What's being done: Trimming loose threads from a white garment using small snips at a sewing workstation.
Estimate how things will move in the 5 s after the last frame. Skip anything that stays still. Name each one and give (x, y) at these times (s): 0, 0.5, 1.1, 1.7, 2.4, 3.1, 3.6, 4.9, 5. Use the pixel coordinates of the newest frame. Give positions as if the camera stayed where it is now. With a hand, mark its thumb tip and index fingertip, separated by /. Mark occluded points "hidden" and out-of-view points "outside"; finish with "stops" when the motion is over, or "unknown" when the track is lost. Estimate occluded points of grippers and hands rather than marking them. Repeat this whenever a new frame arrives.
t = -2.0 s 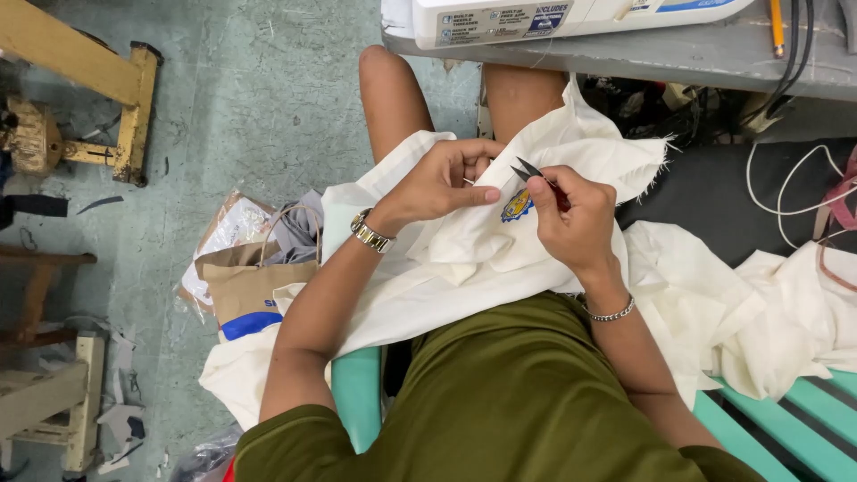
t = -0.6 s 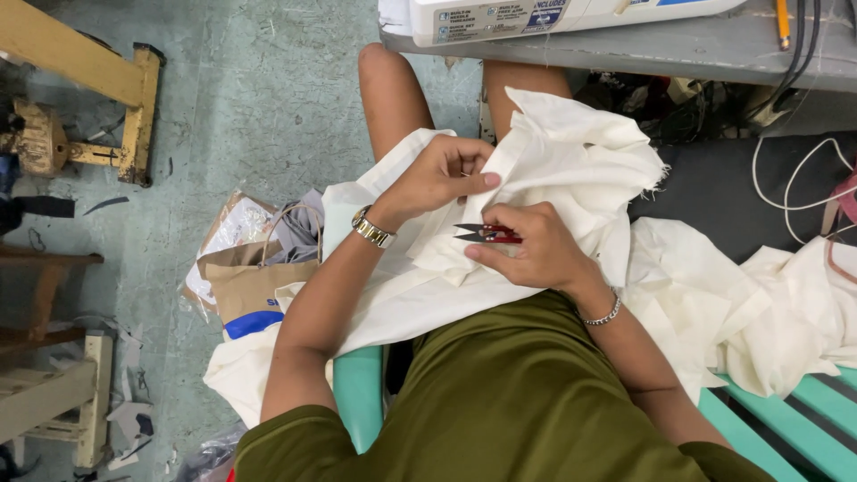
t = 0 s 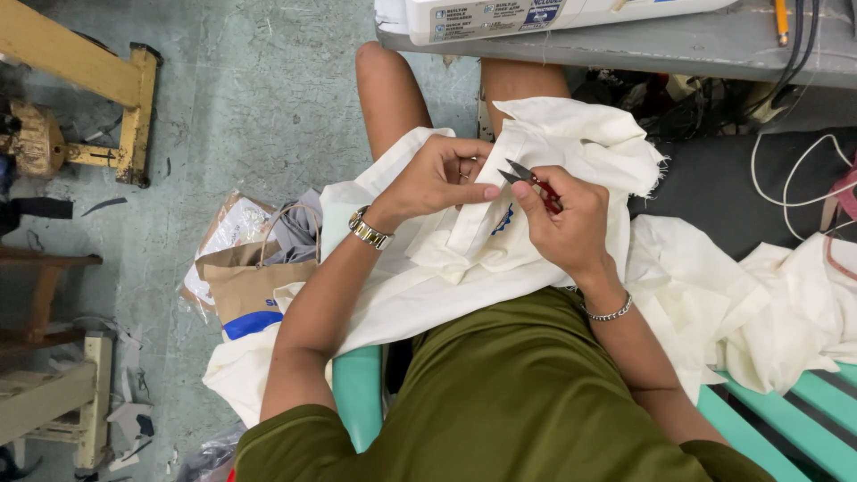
red-handled thread snips: (534, 185) (531, 187) (534, 186) (512, 212) (536, 192) (539, 203) (544, 170) stops
left hand: (495, 195)/(509, 163) (495, 198)/(509, 163) (499, 210)/(520, 158) (481, 152)/(513, 172) (503, 186)/(521, 157) (496, 158)/(514, 158) (485, 144)/(494, 164) (497, 161)/(508, 166) (497, 161)/(509, 166)
right hand: (520, 180)/(526, 190) (513, 183)/(521, 191) (520, 175)/(523, 193) (496, 210)/(504, 207) (519, 185)/(520, 194) (529, 209)/(524, 199) (527, 178)/(540, 168) (524, 169)/(528, 172) (527, 169)/(532, 172)

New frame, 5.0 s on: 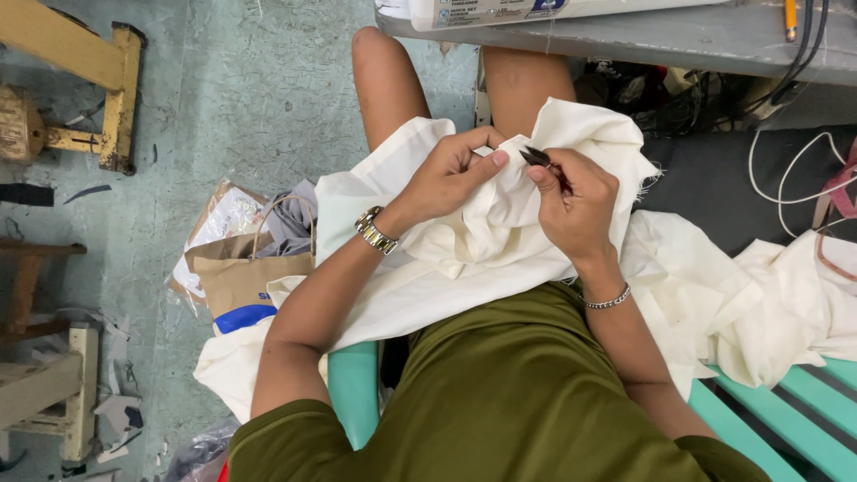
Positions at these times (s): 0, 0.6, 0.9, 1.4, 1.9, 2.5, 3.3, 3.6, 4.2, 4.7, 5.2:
white garment with embroidered logo: (495, 230) (496, 237) (495, 230) (493, 217) (487, 218) (486, 220) (477, 236) (477, 237) (481, 240) (485, 240) (486, 246)
red-handled thread snips: (545, 162) (567, 186) (614, 221) (544, 302) (492, 278) (489, 274) (507, 199) (506, 199) (509, 203) (514, 198) (520, 193)
left hand: (501, 153)/(513, 158) (514, 202)/(522, 182) (475, 165)/(490, 137) (411, 90)/(421, 75) (480, 139)/(479, 101) (491, 193)/(504, 103) (493, 217)/(515, 123) (492, 220)/(521, 129) (480, 228)/(525, 137) (476, 237)/(523, 137) (486, 229)/(514, 116)
right hand: (532, 162)/(536, 165) (524, 182)/(540, 160) (576, 167)/(595, 190) (574, 278)/(532, 279) (485, 269)/(491, 263) (465, 302)/(465, 252) (491, 207)/(506, 191) (491, 204)/(508, 196) (494, 208)/(511, 200) (497, 204)/(511, 191) (490, 208)/(509, 197)

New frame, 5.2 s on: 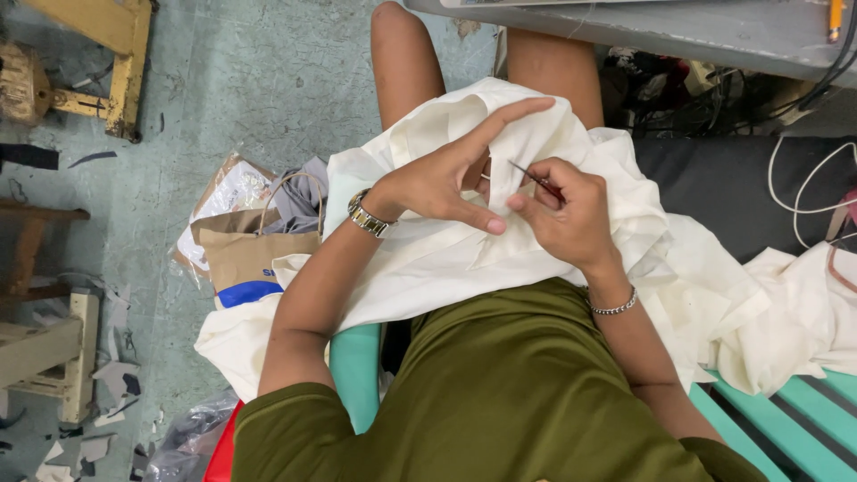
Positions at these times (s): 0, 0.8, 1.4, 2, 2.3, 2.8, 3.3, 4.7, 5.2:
white garment with embroidered logo: (502, 234) (489, 219) (496, 221) (495, 225) (495, 225) (495, 226) (494, 226) (483, 228) (496, 226)
red-handled thread snips: (540, 182) (512, 197) (546, 186) (536, 182) (542, 178) (536, 182) (532, 181) (516, 208) (543, 173)
left hand: (506, 215)/(543, 100) (481, 108)/(477, 91) (493, 168)/(521, 103) (506, 188)/(540, 122) (503, 188)/(541, 127) (495, 199)/(543, 142) (499, 198)/(538, 96) (499, 136)/(502, 112) (503, 171)/(514, 126)
right hand: (507, 195)/(527, 185) (494, 196)/(514, 209) (532, 188)/(539, 175) (517, 183)/(535, 177) (520, 182)/(538, 170) (515, 178)/(531, 175) (516, 175)/(528, 177) (491, 219)/(505, 207) (529, 171)/(540, 162)

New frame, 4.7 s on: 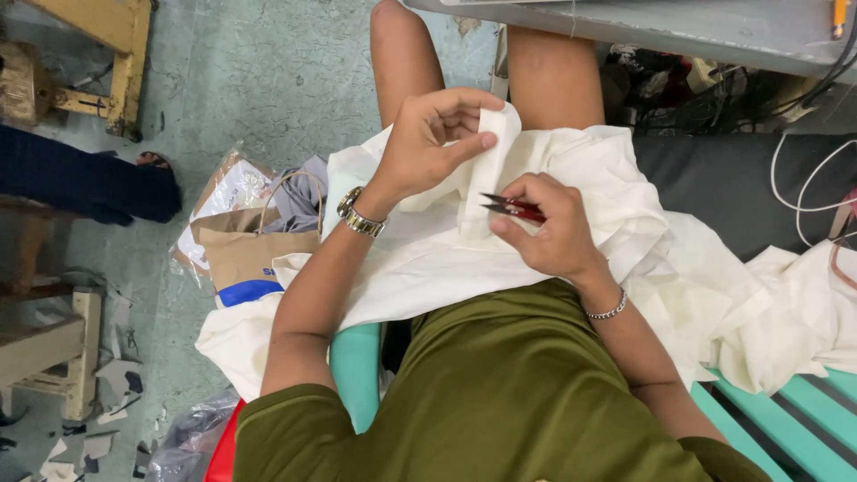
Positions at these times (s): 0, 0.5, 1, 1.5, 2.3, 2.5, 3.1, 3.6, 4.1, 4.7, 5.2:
red-handled thread snips: (516, 208) (542, 173) (539, 175) (539, 174) (541, 173) (542, 172) (544, 179) (522, 204) (547, 169) (541, 179) (543, 177)
left hand: (498, 136)/(501, 111) (502, 170)/(513, 125) (506, 173)/(516, 130) (506, 177)/(519, 130) (502, 190)/(528, 125) (503, 194)/(530, 124) (507, 210)/(530, 104) (495, 145)/(490, 74) (502, 170)/(515, 120) (500, 182)/(528, 132) (499, 186)/(527, 117)
right hand: (490, 219)/(505, 207) (528, 171)/(539, 161) (523, 172)/(536, 164) (527, 168)/(537, 169) (538, 170)/(539, 169) (541, 168)/(541, 169) (515, 173)/(524, 175) (495, 206)/(510, 204) (530, 178)/(553, 169) (521, 175)/(537, 177) (523, 177)/(540, 171)

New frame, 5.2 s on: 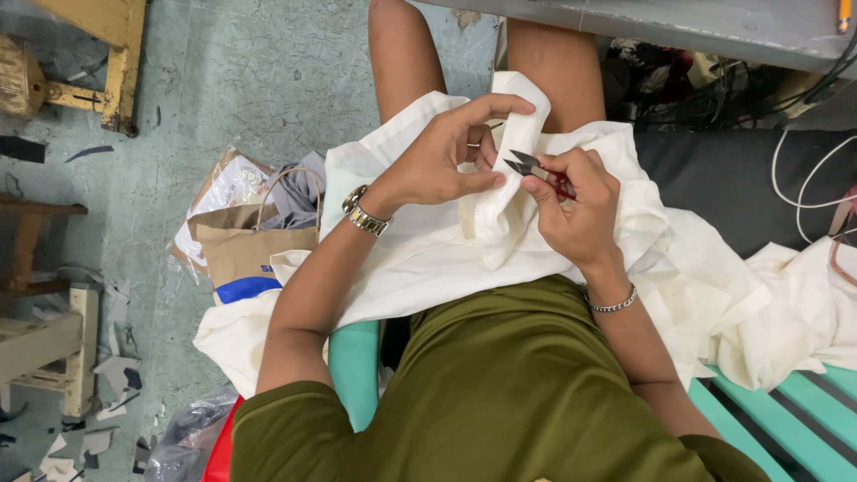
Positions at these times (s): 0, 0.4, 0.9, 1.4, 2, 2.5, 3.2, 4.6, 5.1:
red-handled thread snips: (545, 173) (549, 168) (547, 171) (552, 176) (566, 161) (558, 164) (554, 165) stops
left hand: (500, 181)/(529, 111) (498, 180)/(529, 112) (497, 187)/(530, 124) (509, 146)/(520, 119) (513, 184)/(531, 117) (512, 193)/(542, 120) (514, 197)/(541, 121) (505, 210)/(531, 115) (503, 212)/(533, 118)
right hand: (524, 173)/(542, 167) (531, 169)/(549, 163) (531, 166)/(546, 168) (535, 182)/(549, 173) (550, 167)/(568, 156) (539, 160)/(556, 151) (538, 163)/(554, 157) (539, 164)/(549, 163) (539, 164)/(551, 166)

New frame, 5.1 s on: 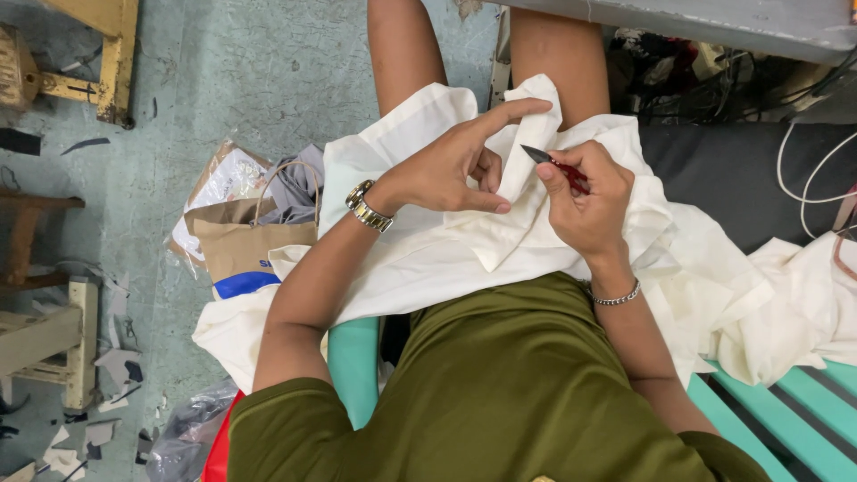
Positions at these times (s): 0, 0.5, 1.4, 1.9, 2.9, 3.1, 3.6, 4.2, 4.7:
white garment with embroidered logo: (495, 224) (497, 227) (497, 222) (493, 219) (505, 221) (496, 192) (527, 193) (505, 196) (524, 213)
red-handled thread snips: (558, 166) (563, 167) (566, 188) (791, 158) (604, 155) (594, 138) (564, 81) outside (809, 114)
left hand: (505, 207)/(537, 111) (502, 220)/(550, 108) (511, 196)/(551, 129) (505, 152)/(528, 80) (518, 101)/(507, 115) (350, 12)/(390, 38) (438, 152)/(419, 140) (561, 311)/(532, 288) (600, 81)/(586, 1)
right hand: (543, 158)/(555, 160) (547, 151)/(545, 144) (520, 196)/(535, 160) (780, 137)/(777, 139) (577, 191)/(594, 162) (648, 167)/(697, 158) outside (493, 86)/outside (786, 159)/(717, 152)

